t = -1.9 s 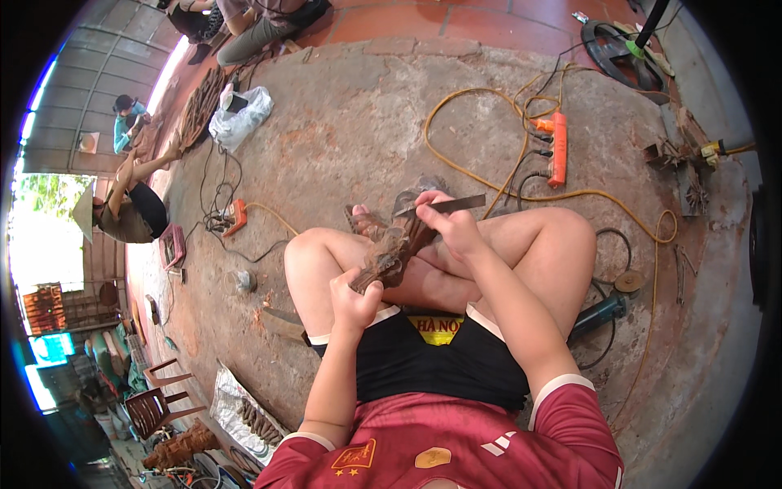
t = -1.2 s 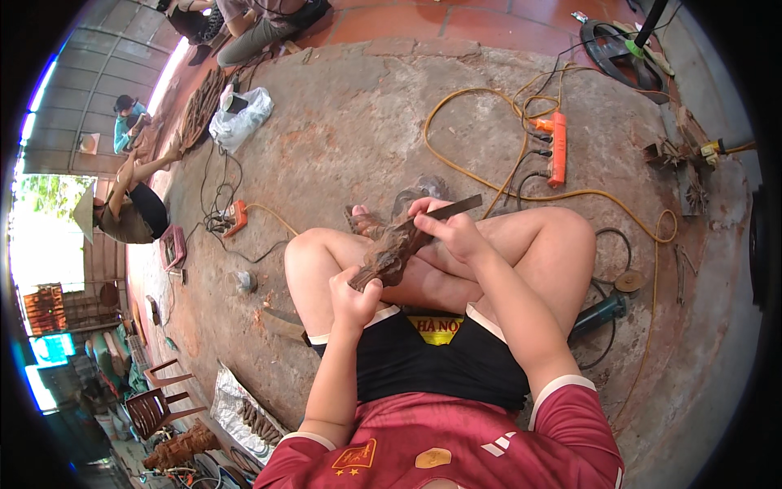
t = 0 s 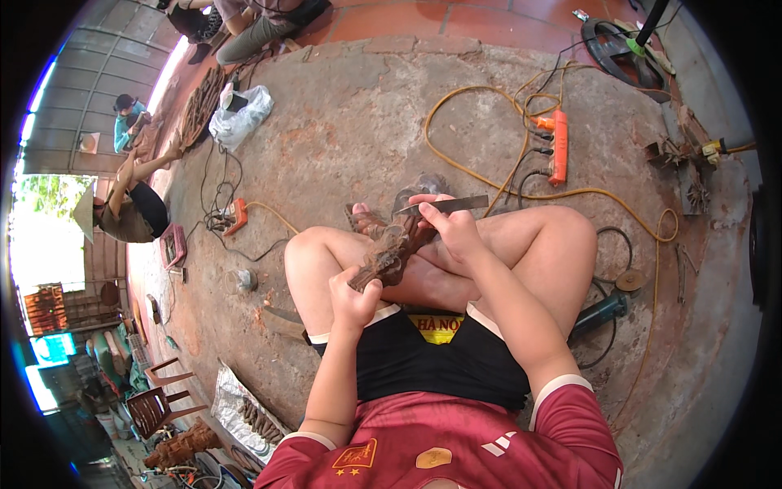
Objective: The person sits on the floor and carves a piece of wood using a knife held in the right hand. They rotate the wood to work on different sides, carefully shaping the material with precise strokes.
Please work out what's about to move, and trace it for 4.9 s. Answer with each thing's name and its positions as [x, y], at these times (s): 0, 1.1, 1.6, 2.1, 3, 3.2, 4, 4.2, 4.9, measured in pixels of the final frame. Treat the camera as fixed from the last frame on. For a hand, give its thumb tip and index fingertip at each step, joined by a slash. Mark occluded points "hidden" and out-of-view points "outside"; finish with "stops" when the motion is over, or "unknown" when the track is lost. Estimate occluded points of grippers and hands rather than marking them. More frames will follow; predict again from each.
flat steel carving knife: [446, 205] [441, 207] [435, 214] [428, 213] [434, 211] [439, 207] [431, 215] [432, 213] [428, 239]
right hand: [418, 212]/[411, 205] [414, 214]/[409, 207] [411, 224]/[404, 220] [406, 223]/[402, 219] [410, 216]/[405, 214] [412, 214]/[411, 211] [407, 223]/[405, 219] [410, 216]/[409, 213] [402, 243]/[417, 247]

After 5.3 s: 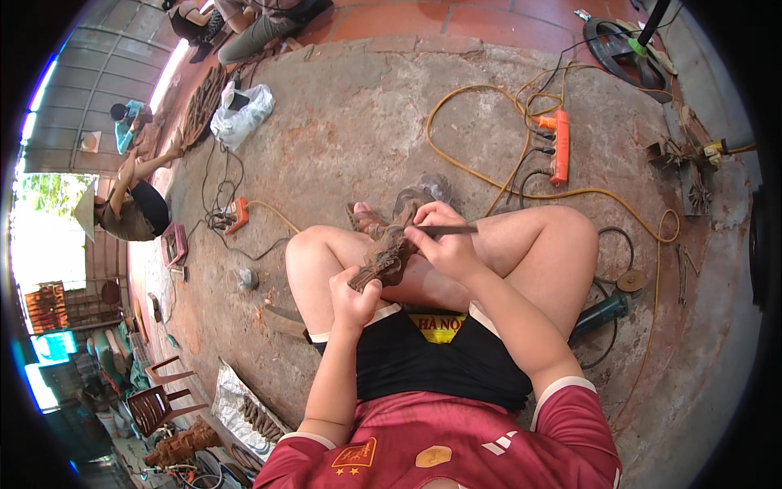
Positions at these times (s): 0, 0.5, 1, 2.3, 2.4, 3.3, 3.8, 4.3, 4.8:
flat steel carving knife: [439, 230] [424, 239] [422, 239] [451, 225] [457, 220] [453, 227] [458, 230] [435, 244] [451, 231]
left hand: [374, 282]/[369, 285] [375, 280]/[370, 284] [384, 278]/[377, 282] [380, 275]/[376, 278] [380, 275]/[376, 278] [379, 275]/[376, 275] [377, 266]/[374, 271] [368, 258]/[367, 267] [365, 262]/[365, 271]
right hand: [409, 233]/[421, 236] [400, 242]/[413, 241] [403, 237]/[418, 240] [426, 224]/[440, 233] [429, 220]/[443, 228] [424, 232]/[440, 239] [427, 228]/[442, 238] [407, 238]/[418, 240] [422, 222]/[430, 232]

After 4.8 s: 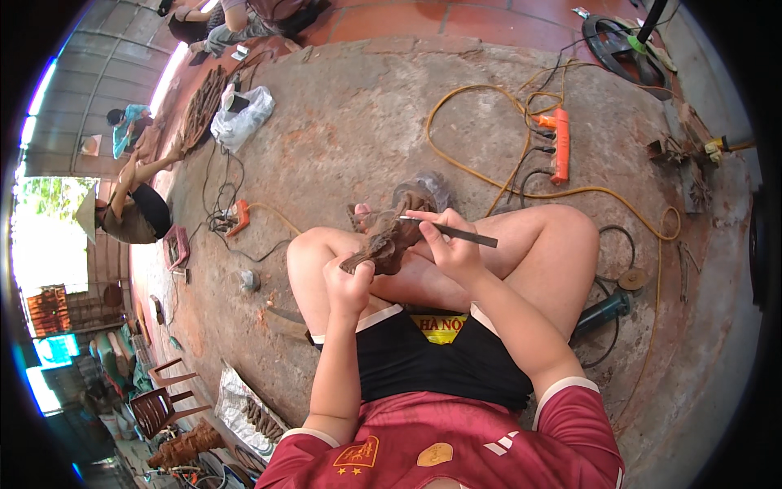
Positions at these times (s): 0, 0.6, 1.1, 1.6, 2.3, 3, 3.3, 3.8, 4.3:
flat steel carving knife: [452, 231] [453, 220] [438, 232] [445, 226] [435, 233] [441, 236] [449, 221] [445, 224] [427, 212]
left hand: [367, 263]/[367, 272] [367, 266]/[367, 277] [367, 266]/[369, 276] [360, 268]/[363, 278] [370, 276]/[370, 281] [368, 272]/[369, 279] [372, 274]/[371, 280] [381, 278]/[374, 283] [382, 283]/[375, 286]
right hand: [423, 222]/[431, 232] [418, 219]/[419, 223] [409, 231]/[421, 241] [420, 226]/[418, 228] [405, 237]/[418, 247] [410, 235]/[419, 243] [419, 224]/[423, 231] [412, 236]/[417, 228] [405, 234]/[415, 232]

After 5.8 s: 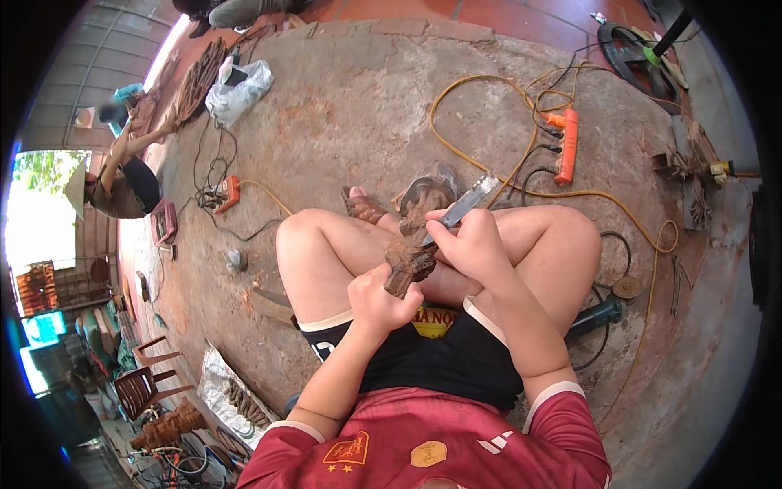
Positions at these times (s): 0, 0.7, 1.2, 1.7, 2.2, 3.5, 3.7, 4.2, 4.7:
right hand: [431, 224]/[435, 219] [431, 219]/[433, 213] [429, 221]/[430, 214] [433, 217]/[433, 210] [421, 225]/[423, 217] [435, 219]/[434, 207] [435, 222]/[431, 209] [435, 208]/[436, 205] [420, 228]/[420, 214]

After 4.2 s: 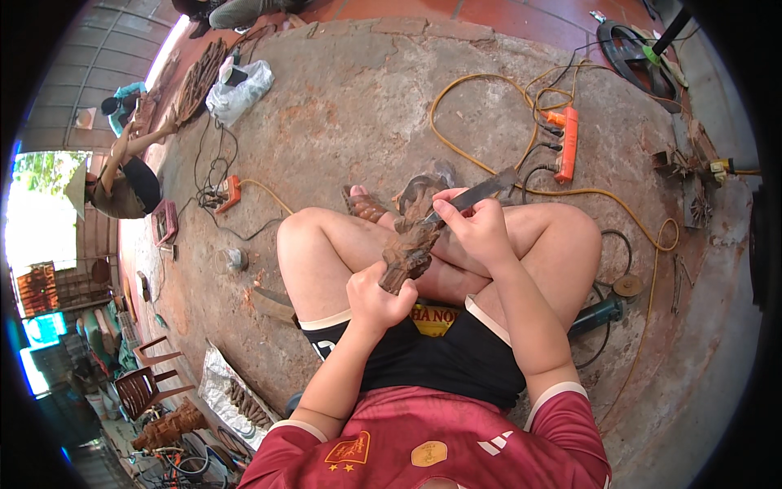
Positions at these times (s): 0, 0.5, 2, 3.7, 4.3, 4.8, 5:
flat steel carving knife: [470, 197] [451, 213] [456, 217] stops
right hand: [436, 206]/[436, 203] [420, 226]/[420, 212] [426, 231]/[433, 227] stops

